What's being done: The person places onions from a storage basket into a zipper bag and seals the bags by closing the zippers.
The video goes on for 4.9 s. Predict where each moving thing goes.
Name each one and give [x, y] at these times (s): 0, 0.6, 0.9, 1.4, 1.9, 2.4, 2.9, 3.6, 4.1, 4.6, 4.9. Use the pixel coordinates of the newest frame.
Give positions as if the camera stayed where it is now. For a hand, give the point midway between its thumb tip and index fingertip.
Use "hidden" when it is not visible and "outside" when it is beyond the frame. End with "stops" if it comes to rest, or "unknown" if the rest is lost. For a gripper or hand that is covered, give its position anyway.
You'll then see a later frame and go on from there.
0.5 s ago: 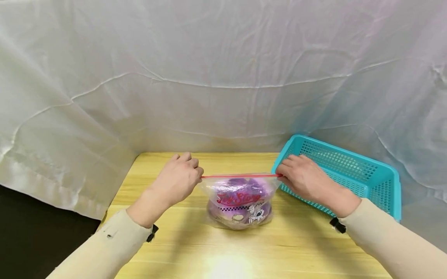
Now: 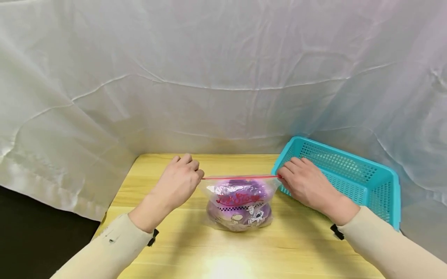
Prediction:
clear zipper bag of purple onions: [240, 203] [241, 203] [240, 203] [238, 204] [237, 204] [238, 205] [238, 206] [238, 205] [238, 196] stops
left hand: [197, 177] [200, 179] [200, 178] [195, 177] [193, 175] [192, 176] [192, 178] [192, 175] [192, 177] [192, 175] [186, 173]
right hand: [281, 178] [299, 176] [287, 175] [285, 180] [285, 182] [284, 185] [283, 184] [281, 184] stops

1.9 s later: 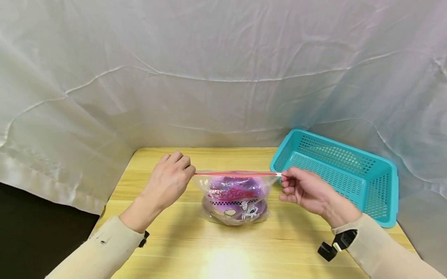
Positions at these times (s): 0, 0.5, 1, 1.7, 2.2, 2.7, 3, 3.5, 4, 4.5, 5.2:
clear zipper bag of purple onions: [235, 198] [236, 199] [236, 200] [236, 199] [236, 190] [234, 190] [234, 189] [235, 189] [230, 186] stops
left hand: [191, 170] [190, 171] [190, 173] [190, 170] [190, 172] [190, 170] [184, 168] [219, 189] [271, 186] [277, 183] [274, 181]
right hand: [283, 176] [283, 179] [282, 178] [280, 177] [278, 180] [278, 179] [278, 179] [277, 180] [277, 182] [278, 186] [281, 184]

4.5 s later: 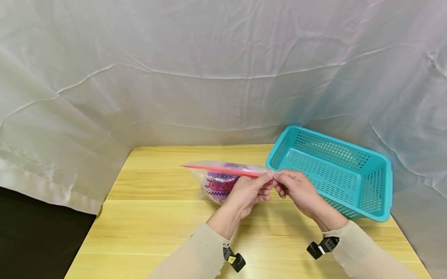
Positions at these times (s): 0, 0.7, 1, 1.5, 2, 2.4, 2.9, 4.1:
left hand: [274, 178] [271, 177] [270, 178] [276, 179] [265, 177] [269, 178] [267, 177] [254, 177]

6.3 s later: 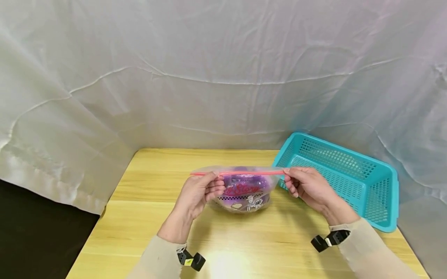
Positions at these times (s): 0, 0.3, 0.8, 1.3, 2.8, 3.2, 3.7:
clear zipper bag of purple onions: [241, 191] [241, 190] [240, 191] [239, 192] [232, 214] [234, 202] [233, 197]
left hand: [220, 176] [221, 176] [218, 177] [209, 178] [187, 184] [195, 169] [198, 163]
right hand: [284, 174] [284, 174] [282, 171] [283, 172] [279, 180] [272, 165] [266, 161]

